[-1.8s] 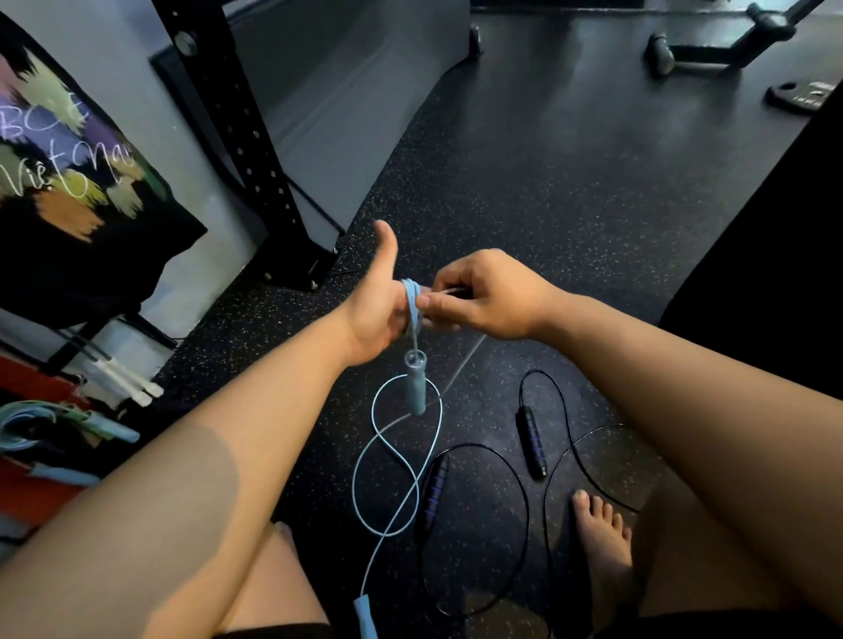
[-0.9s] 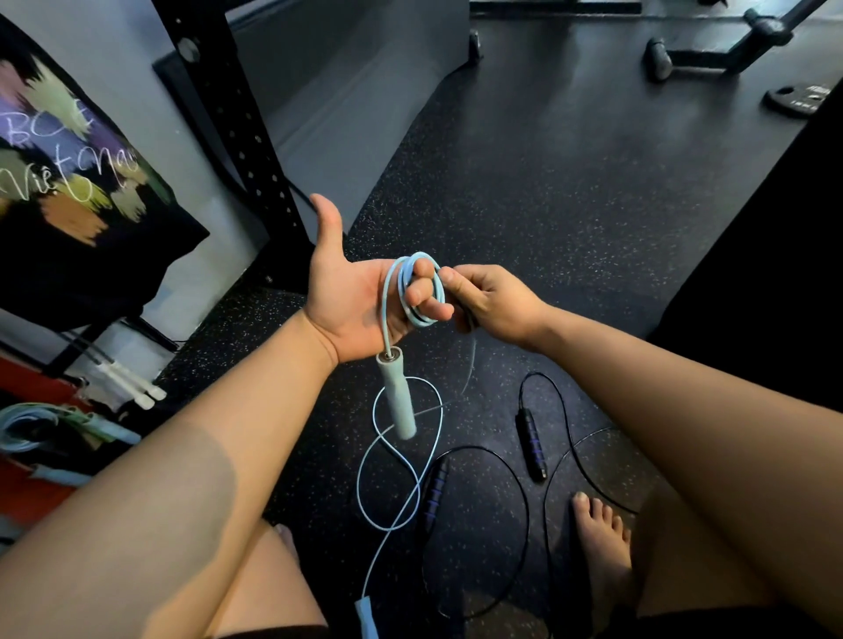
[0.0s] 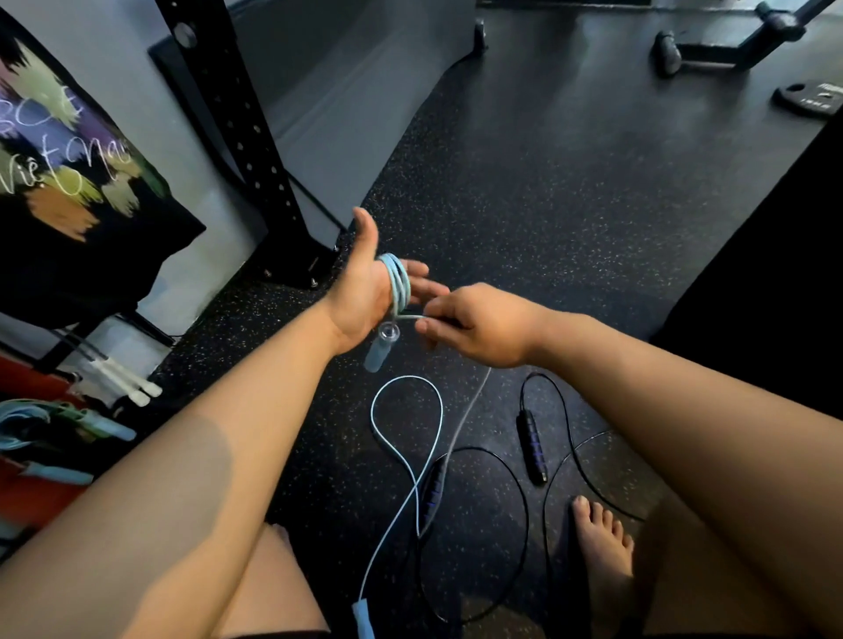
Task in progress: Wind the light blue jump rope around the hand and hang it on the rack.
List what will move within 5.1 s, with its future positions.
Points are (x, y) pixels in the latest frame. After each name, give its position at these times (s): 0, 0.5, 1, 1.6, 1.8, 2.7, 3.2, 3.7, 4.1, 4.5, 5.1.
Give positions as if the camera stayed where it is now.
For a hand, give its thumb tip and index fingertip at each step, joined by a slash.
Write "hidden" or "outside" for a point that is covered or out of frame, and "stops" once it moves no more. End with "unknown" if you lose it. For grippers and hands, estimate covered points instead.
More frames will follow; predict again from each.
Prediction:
light blue jump rope: (398, 287) (426, 293) (411, 274) (396, 281) (371, 285) (386, 272) (385, 296) (419, 315) (403, 289) (371, 269) (407, 331)
left hand: (355, 212)/(430, 281) (372, 206)/(440, 300) (326, 207)/(433, 244) (298, 198)/(418, 247) (254, 209)/(397, 245) (285, 186)/(394, 226) (338, 223)/(419, 298) (379, 232)/(448, 325) (305, 203)/(395, 257) (303, 204)/(371, 237) (406, 245)/(427, 344)
right hand: (419, 326)/(431, 341) (440, 259)/(473, 277) (448, 321)/(454, 337) (420, 357)/(425, 379) (423, 355)/(436, 370) (434, 335)/(455, 351) (401, 326)/(422, 332) (433, 280)/(452, 280) (430, 295)/(436, 320) (419, 334)/(426, 351) (421, 309)/(436, 303)

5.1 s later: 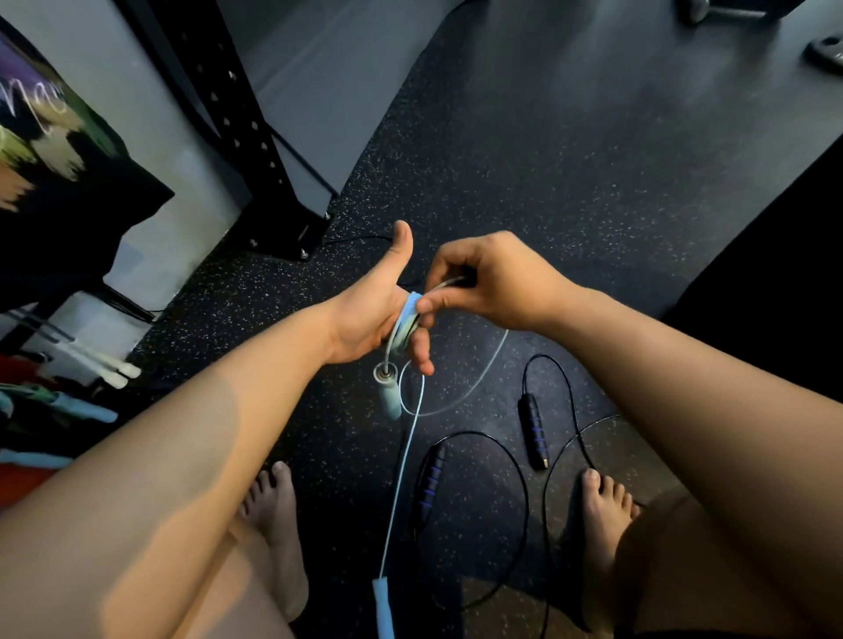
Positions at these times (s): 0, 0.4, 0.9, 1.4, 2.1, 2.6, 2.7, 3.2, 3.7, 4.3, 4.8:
light blue jump rope: (404, 324) (429, 289) (362, 239) (401, 314) (407, 264) (359, 246) (367, 261) (414, 311) (419, 261) (378, 278) (401, 327)
left hand: (405, 222)/(429, 340) (326, 176)/(400, 270) (258, 159)/(368, 194) (407, 221)/(434, 332) (296, 165)/(400, 231) (291, 170)/(355, 211) (319, 181)/(370, 231) (395, 207)/(425, 323) (293, 166)/(386, 242) (342, 195)/(398, 269) (404, 213)/(419, 330)
right hand: (421, 299)/(439, 290) (456, 254)/(472, 286) (424, 327)/(424, 344) (415, 300)/(436, 312) (443, 278)/(445, 312) (423, 322)/(436, 349) (415, 310)/(427, 338) (434, 283)/(461, 293) (434, 285)/(451, 334) (407, 312)/(418, 328) (426, 301)/(444, 300)

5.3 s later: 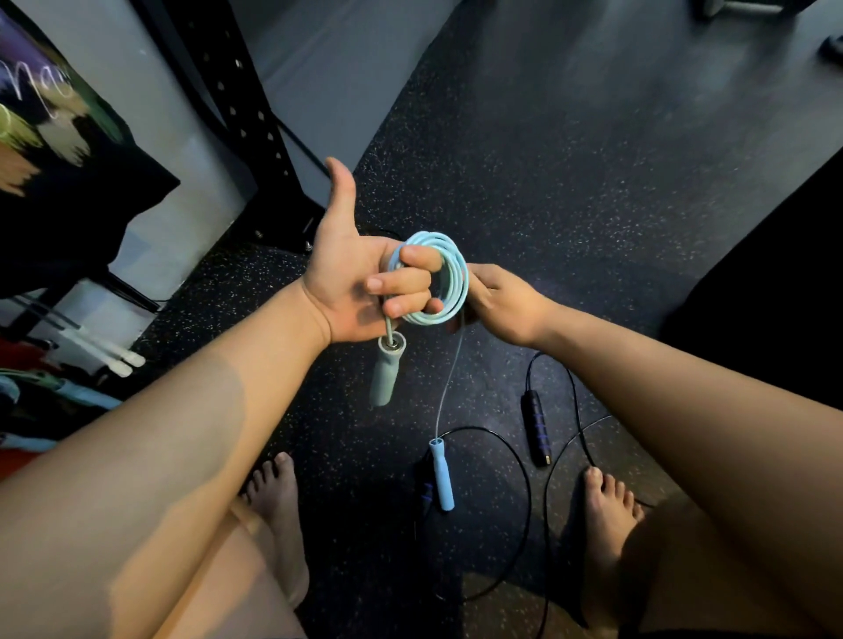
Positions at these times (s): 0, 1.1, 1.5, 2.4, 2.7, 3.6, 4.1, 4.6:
light blue jump rope: (432, 277) (391, 332) (417, 307) (375, 253) (398, 308) (360, 314) (194, 336) (135, 427)
left hand: (325, 161)/(404, 257) (414, 213)/(413, 334) (367, 177)/(410, 301) (334, 174)/(392, 243) (408, 213)/(428, 335) (353, 217)/(355, 309) (18, 422)/(25, 386) outside
right hand: (444, 268)/(439, 302) (416, 302)/(433, 295) (434, 267)/(443, 308) (415, 306)/(421, 310) (419, 310)/(423, 300) (350, 306)/(372, 301) (68, 391)/(84, 389) outside

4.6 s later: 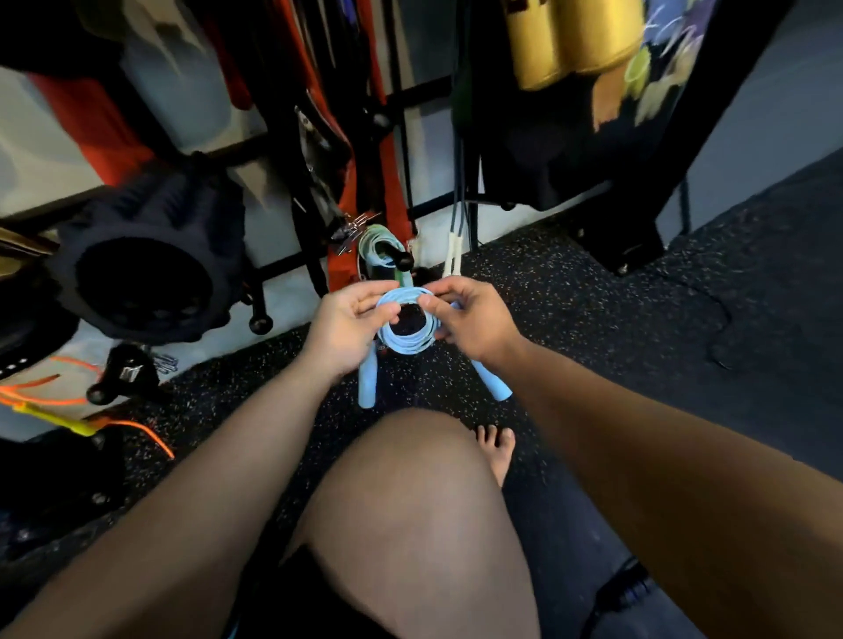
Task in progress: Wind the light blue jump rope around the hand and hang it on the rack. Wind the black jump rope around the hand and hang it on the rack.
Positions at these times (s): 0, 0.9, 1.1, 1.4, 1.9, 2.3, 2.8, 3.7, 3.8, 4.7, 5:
light blue jump rope: (408, 323) (413, 282) (403, 279) (394, 269) (391, 257) (383, 259) stops
black jump rope: (622, 590) (622, 590) (622, 590) (622, 590) (622, 590) (622, 590) (622, 590) (580, 582) (582, 583) (666, 494) (759, 424)
left hand: (392, 311)/(394, 287) (388, 255)/(386, 244) (382, 252)/(381, 242) (361, 255)/(358, 252) (411, 293)/(407, 292) (555, 293)/(533, 295) (727, 535)/(701, 521) (622, 627)/(608, 608) (629, 626)/(619, 610) outside outside
right hand: (424, 300)/(425, 298) (410, 248)/(411, 248) (402, 244)/(403, 244) (379, 232)/(398, 234) (426, 259)/(427, 263) (564, 306)/(562, 308) (785, 550)/(774, 546) (631, 636)/(633, 635) (640, 637)/(647, 633) outside outside

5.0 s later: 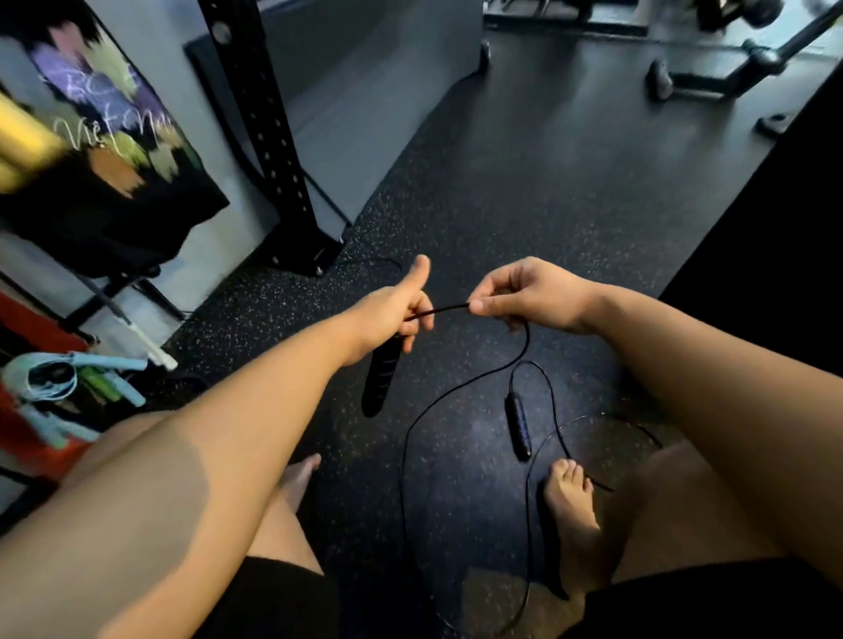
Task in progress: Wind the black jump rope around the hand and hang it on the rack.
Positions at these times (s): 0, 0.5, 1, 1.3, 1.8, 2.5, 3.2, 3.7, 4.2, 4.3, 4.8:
black jump rope: (428, 323) (435, 333) (430, 333) (426, 313) (409, 288) (428, 344) (404, 276) (411, 305) (437, 328) (434, 319) (394, 271)
left hand: (431, 257)/(432, 333) (428, 234)/(453, 326) (429, 219)/(459, 306) (388, 193)/(465, 260) (341, 188)/(439, 221) (433, 237)/(475, 340) (331, 187)/(438, 219) (391, 217)/(461, 288) (408, 215)/(477, 309) (389, 206)/(469, 287) (315, 191)/(419, 216)
right hand: (468, 307)/(474, 311) (454, 286)/(460, 288) (460, 284)/(467, 293) (478, 272)/(476, 301) (453, 322)/(456, 336) (457, 290)/(469, 292) (457, 310)/(456, 335) (439, 300)/(446, 313) (472, 278)/(488, 288) (474, 276)/(482, 297) (453, 322)/(451, 349)

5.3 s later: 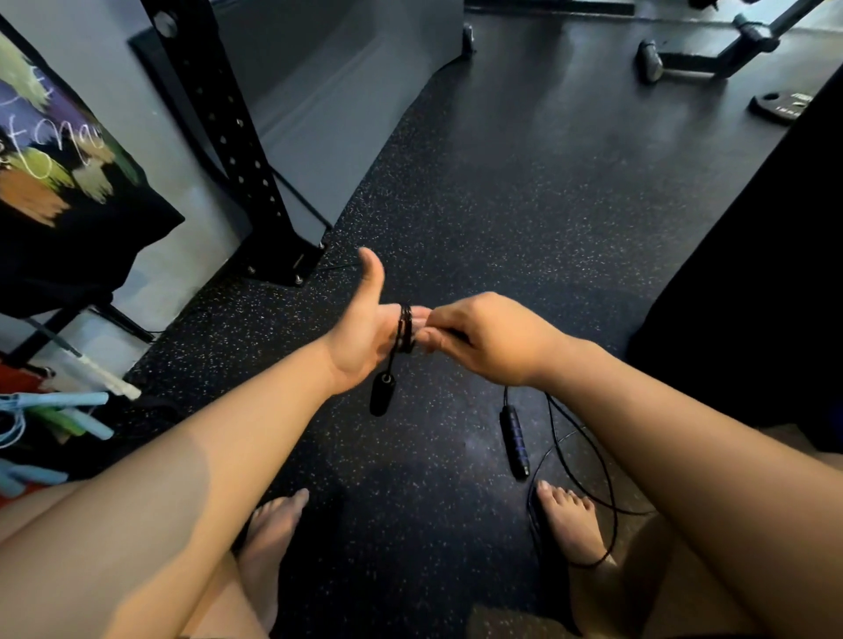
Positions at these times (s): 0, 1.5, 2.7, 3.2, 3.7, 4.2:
black jump rope: (404, 329) (397, 321) (390, 292) (408, 328) (441, 352) (407, 303)
left hand: (369, 255)/(447, 335) (346, 251)/(425, 306) (283, 225)/(401, 254) (368, 254)/(453, 324) (408, 251)/(467, 369) (308, 223)/(422, 275)
right hand: (421, 331)/(438, 341) (415, 361)/(442, 369) (433, 365)/(437, 391) (416, 355)/(431, 358) (461, 322)/(482, 329) (449, 342)/(450, 381)

